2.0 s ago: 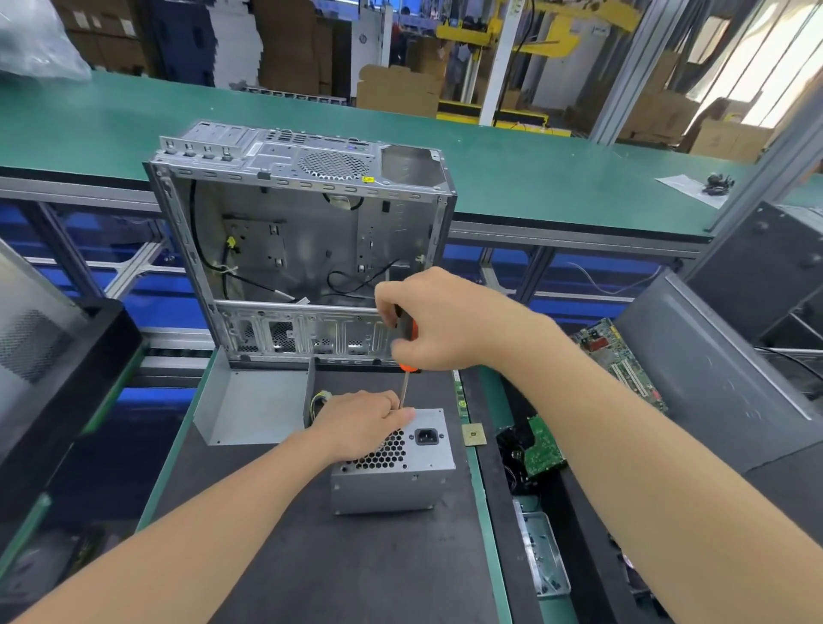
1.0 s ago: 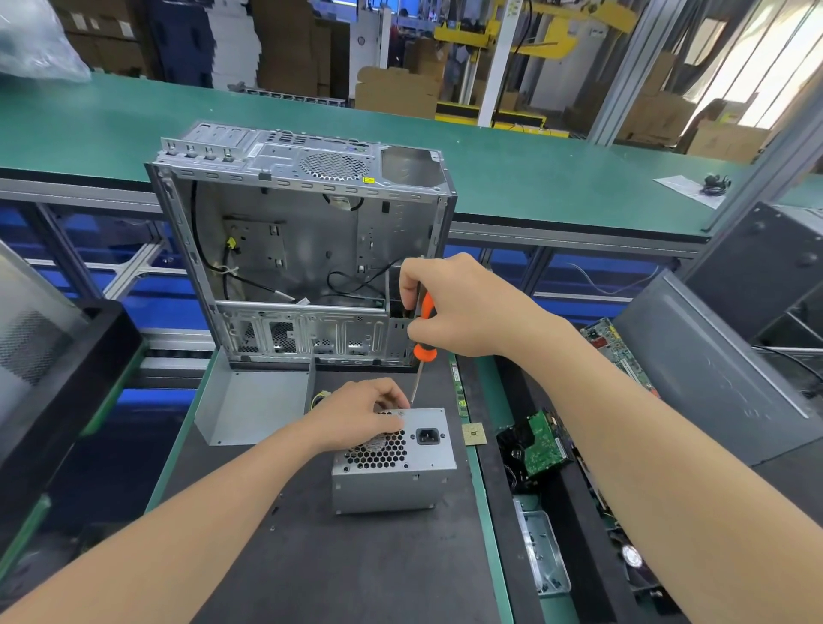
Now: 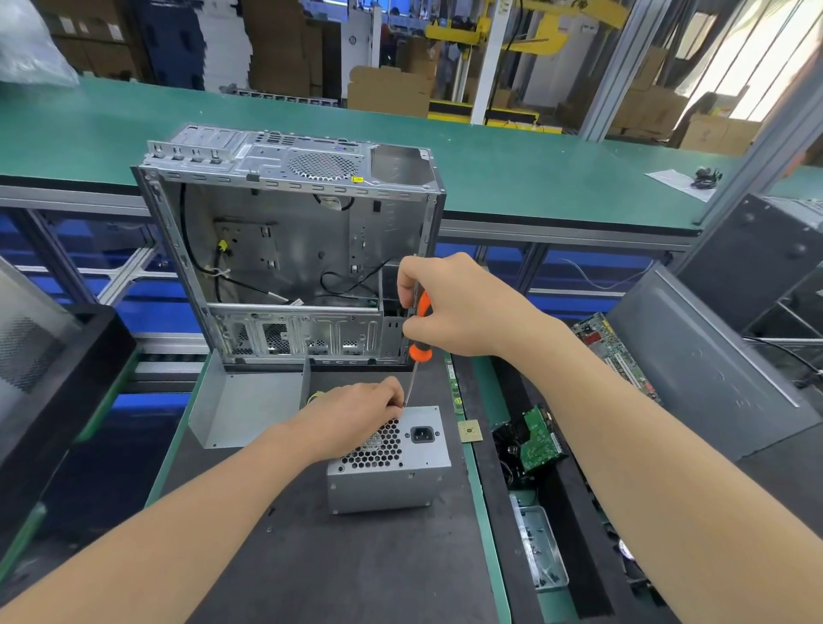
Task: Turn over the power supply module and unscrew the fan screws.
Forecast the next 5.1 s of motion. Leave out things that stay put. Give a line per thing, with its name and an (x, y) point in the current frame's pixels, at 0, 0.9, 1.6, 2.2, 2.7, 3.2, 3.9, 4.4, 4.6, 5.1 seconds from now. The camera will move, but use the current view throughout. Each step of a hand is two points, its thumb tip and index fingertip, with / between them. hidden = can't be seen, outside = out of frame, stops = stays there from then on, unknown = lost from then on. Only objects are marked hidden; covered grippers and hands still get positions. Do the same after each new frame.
orange and black screwdriver: (420, 345) (380, 346) (336, 358) (306, 374) (278, 400) (285, 405) (384, 360) (438, 374) (437, 374) (430, 374)
left hand: (400, 407)/(391, 408) (355, 381)/(353, 394) (325, 396)/(334, 413) (291, 413)/(294, 424) (246, 478)/(247, 487) (263, 482)/(265, 487) (332, 404)/(341, 398) (381, 412)/(414, 424) (383, 412)/(407, 429) (381, 410)/(401, 430)
right hand: (409, 322)/(408, 304) (371, 319)/(370, 302) (325, 333)/(324, 316) (294, 350)/(291, 333) (265, 382)/(261, 366) (273, 387)/(269, 373) (383, 334)/(396, 333) (434, 335)/(446, 332) (428, 337)/(440, 329) (423, 335)/(435, 330)

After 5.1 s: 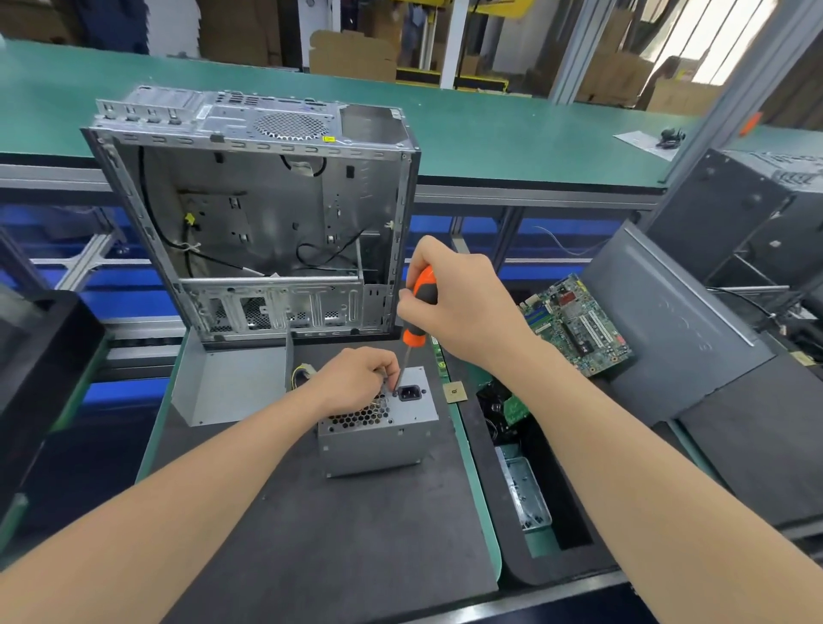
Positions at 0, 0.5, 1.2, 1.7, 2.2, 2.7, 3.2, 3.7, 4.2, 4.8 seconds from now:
orange and black screwdriver: (415, 329) (415, 328) (408, 329) (404, 331) (398, 332) (395, 335) (398, 332) (405, 330) (395, 340) (411, 331)
left hand: (368, 373)/(389, 390) (370, 372)/(390, 389) (405, 395)/(394, 393) stops
right hand: (406, 291)/(418, 285) (403, 290)/(416, 283) (385, 293)/(419, 287) (407, 323)/(395, 317) (379, 297)/(393, 297) (364, 266)/(418, 277) (413, 326)/(393, 313) (387, 278)/(429, 273) (399, 333)/(388, 333) (417, 313)/(403, 318)

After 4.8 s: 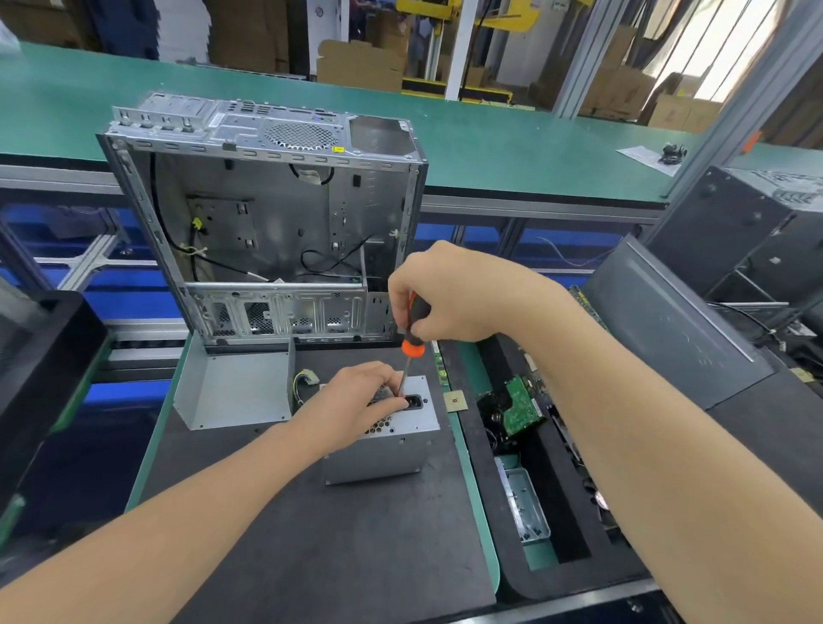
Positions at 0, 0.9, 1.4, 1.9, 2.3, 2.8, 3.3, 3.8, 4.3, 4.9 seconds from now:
orange and black screwdriver: (414, 341) (402, 345) (403, 344) (400, 343) (405, 348) (405, 340) (401, 343) (411, 348) (400, 346) (393, 344)
right hand: (421, 323)/(406, 328) (388, 325)/(395, 315) (366, 290)/(418, 294) (402, 341)/(385, 315) (382, 284)/(419, 295) (400, 330)/(392, 307) (386, 309)/(396, 312) (366, 289)/(429, 301) (398, 322)/(392, 308) (386, 320)/(378, 317)

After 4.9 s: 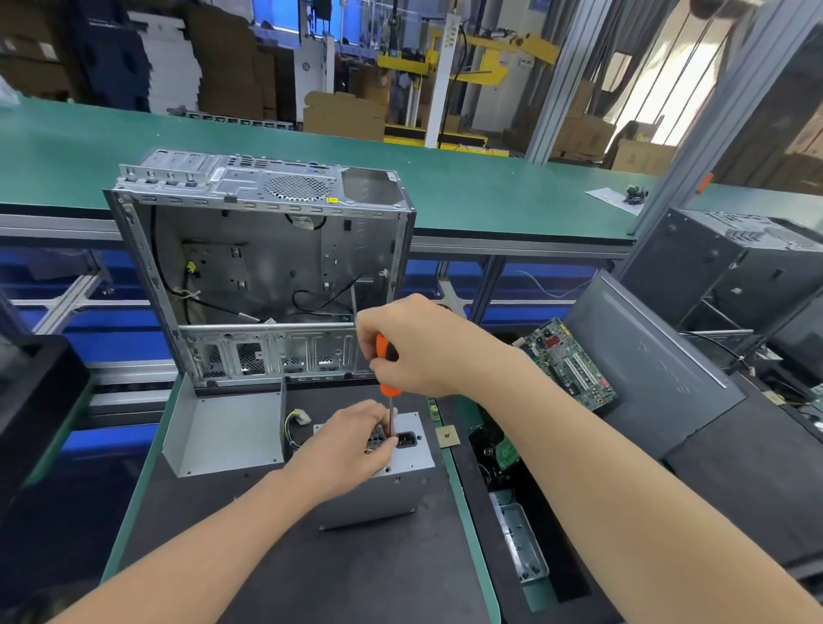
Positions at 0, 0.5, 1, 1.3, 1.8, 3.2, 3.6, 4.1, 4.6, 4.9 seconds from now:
orange and black screwdriver: (388, 382) (402, 381) (408, 382) (411, 364) (342, 368) (452, 386) (449, 386) (446, 383) (439, 378) (419, 381)
left hand: (394, 437)/(390, 443) (397, 437)/(389, 444) (397, 437)/(383, 441) (391, 419)/(381, 431) (259, 463)/(252, 479) (378, 429)/(421, 427) (369, 432)/(421, 436) (379, 428)/(419, 435) (426, 433)/(421, 437) (423, 432)/(415, 434)
right hand: (381, 359)/(374, 357) (365, 326)/(421, 335) (397, 366)/(398, 346) (400, 343)/(406, 326) (331, 344)/(336, 329) (443, 360)/(455, 352) (443, 358)/(451, 347) (440, 355)/(450, 347) (418, 342)/(436, 341) (411, 366)/(399, 358)

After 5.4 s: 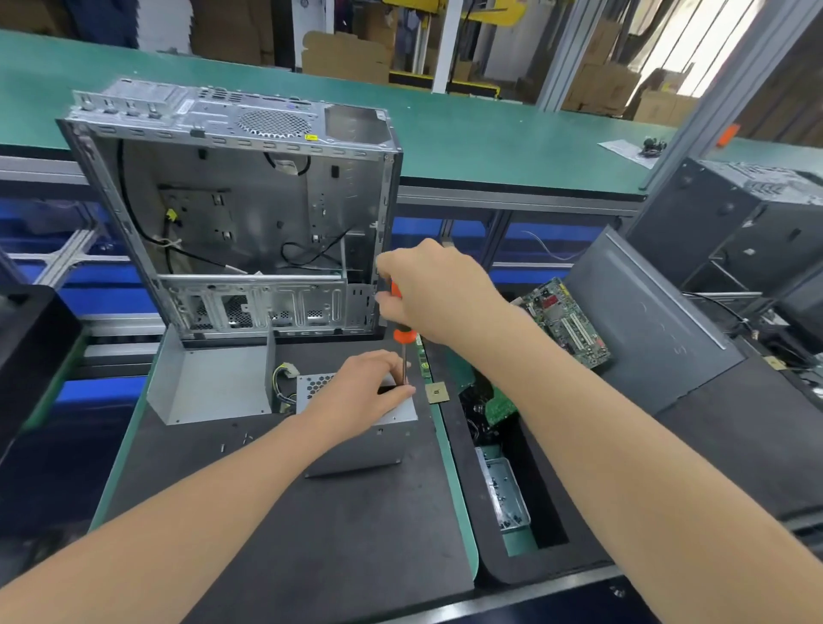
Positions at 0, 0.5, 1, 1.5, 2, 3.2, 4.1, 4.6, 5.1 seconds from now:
orange and black screwdriver: (404, 332) (415, 338) (405, 334) (410, 336) (412, 342) (420, 335) (413, 334) (418, 338) (421, 332)
right hand: (390, 286)/(405, 282) (375, 282)/(430, 287) (404, 316)/(394, 315) (388, 287)/(410, 289) (383, 310)/(417, 292) (403, 290)/(440, 287) (402, 310)/(415, 300) (372, 273)/(435, 288) (424, 322)/(418, 321)

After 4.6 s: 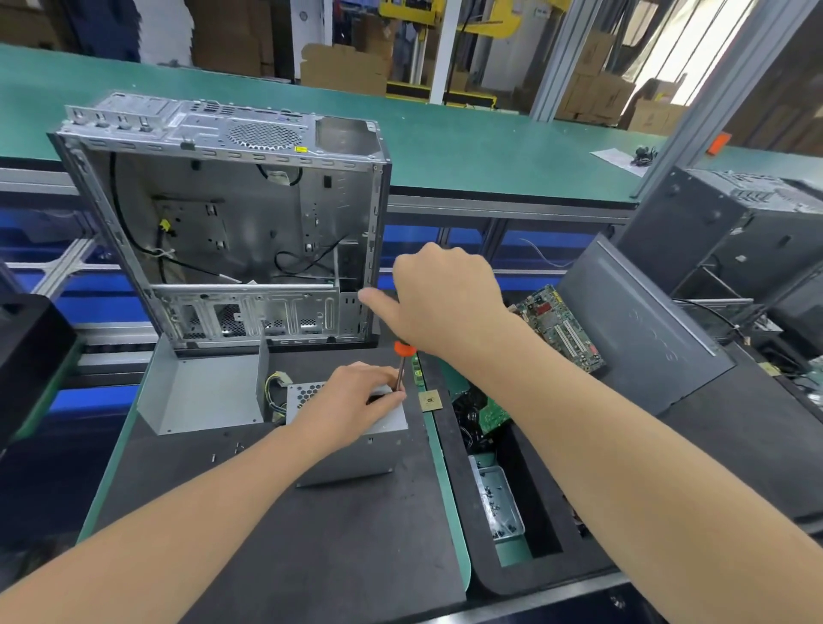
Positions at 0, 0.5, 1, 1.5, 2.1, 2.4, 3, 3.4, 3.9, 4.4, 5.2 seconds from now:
orange and black screwdriver: (405, 346) (409, 340) (406, 344) (404, 347) (409, 332) (420, 334) (417, 342) (417, 338) (412, 339) (407, 338) (418, 339)
left hand: (399, 394)/(397, 401) (400, 391)/(399, 395) (401, 389)/(394, 394) (400, 392)/(395, 396) (391, 399)/(396, 401) (397, 395)/(392, 400) (385, 388)/(397, 403) (385, 389)/(403, 398) (384, 387)/(401, 394) (382, 389)/(404, 393) (390, 401)/(395, 403)
right hand: (359, 282)/(421, 296) (412, 330)/(405, 329) (374, 284)/(423, 293) (361, 297)/(419, 298) (398, 299)/(407, 293) (409, 297)/(417, 291) (411, 309)/(418, 304) (410, 305)/(419, 299) (401, 315)/(410, 304) (392, 319)/(408, 302) (409, 317)/(409, 305)

